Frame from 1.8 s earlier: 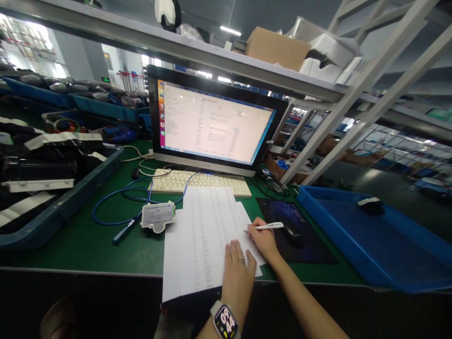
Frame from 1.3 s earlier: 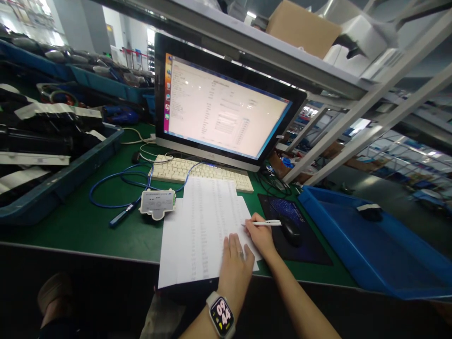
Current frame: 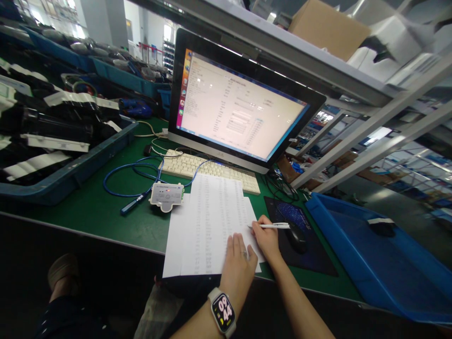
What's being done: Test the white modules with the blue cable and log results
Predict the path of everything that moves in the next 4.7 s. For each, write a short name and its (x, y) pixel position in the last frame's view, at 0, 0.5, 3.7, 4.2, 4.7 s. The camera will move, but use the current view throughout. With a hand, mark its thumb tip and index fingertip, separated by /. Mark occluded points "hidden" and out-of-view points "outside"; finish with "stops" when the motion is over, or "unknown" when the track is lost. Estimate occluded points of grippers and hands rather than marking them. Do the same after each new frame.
white and black module: (382, 226) (382, 226) (384, 220) (394, 230) (287, 185)
white pen: (272, 226) (280, 221) hidden hidden (266, 224)
left hand: (251, 259)/(249, 248) (250, 269)/(251, 248) unknown
right hand: (254, 223)/(258, 231) (263, 217)/(267, 225) (386, 217)/(388, 213) (400, 233)/(407, 232) (292, 192)/(296, 180)

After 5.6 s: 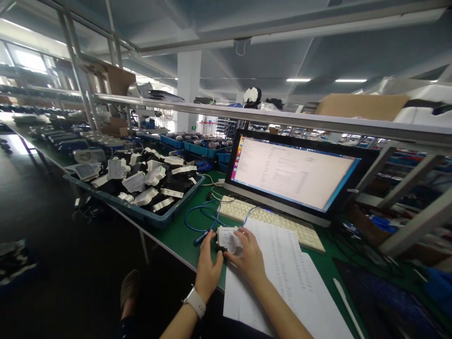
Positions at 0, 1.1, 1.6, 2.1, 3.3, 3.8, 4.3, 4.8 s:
left hand: (216, 251)/(211, 232) (216, 266)/(211, 239) (217, 267)/(213, 239) (216, 267)/(213, 240) (212, 256)/(213, 237) stops
right hand: (230, 251)/(234, 234) (228, 250)/(226, 240) unknown

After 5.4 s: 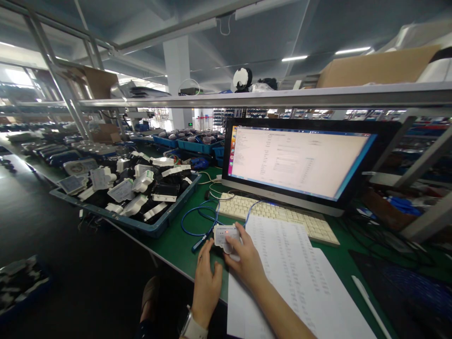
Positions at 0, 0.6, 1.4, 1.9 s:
blue cable with probe: (202, 240) (202, 240) (201, 231) (221, 221)
left hand: (213, 262)/(212, 242) (213, 261)/(212, 242) (197, 238)/(201, 234) (221, 229)/(221, 222)

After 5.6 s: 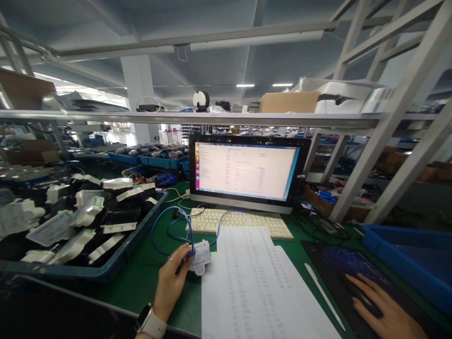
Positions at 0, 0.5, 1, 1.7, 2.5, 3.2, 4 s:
white pen: (323, 295) (323, 295) (323, 295) (328, 276) (314, 289) stops
blue cable with probe: (191, 251) (175, 249) (166, 273) (169, 269) stops
left hand: (189, 259)/(191, 249) (179, 262)/(174, 251) (166, 284)/(161, 263) outside/(293, 316) outside/(294, 317) stops
right hand: (355, 297)/(345, 278) (358, 294)/(353, 277) (318, 292)/(336, 308) (298, 270)/(295, 269) (291, 286)/(301, 298) stops

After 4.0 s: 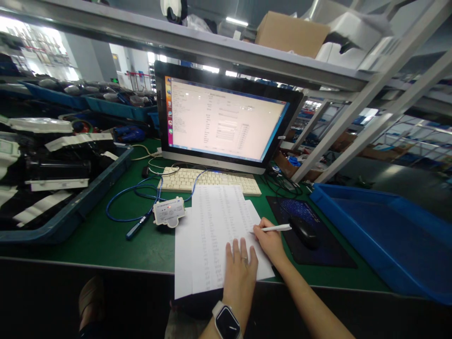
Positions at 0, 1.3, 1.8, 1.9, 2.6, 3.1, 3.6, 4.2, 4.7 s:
white pen: (273, 229) (284, 229) (283, 228) (284, 228) (282, 228) (283, 228) (282, 227) (276, 228) (276, 228)
left hand: (255, 264)/(251, 248) (247, 250)/(249, 248) (245, 250)/(250, 247) (246, 250)/(249, 247) (246, 250)/(250, 247) (249, 253)/(249, 248) (250, 263)/(251, 248) (254, 265)/(252, 248) (254, 264)/(252, 248)

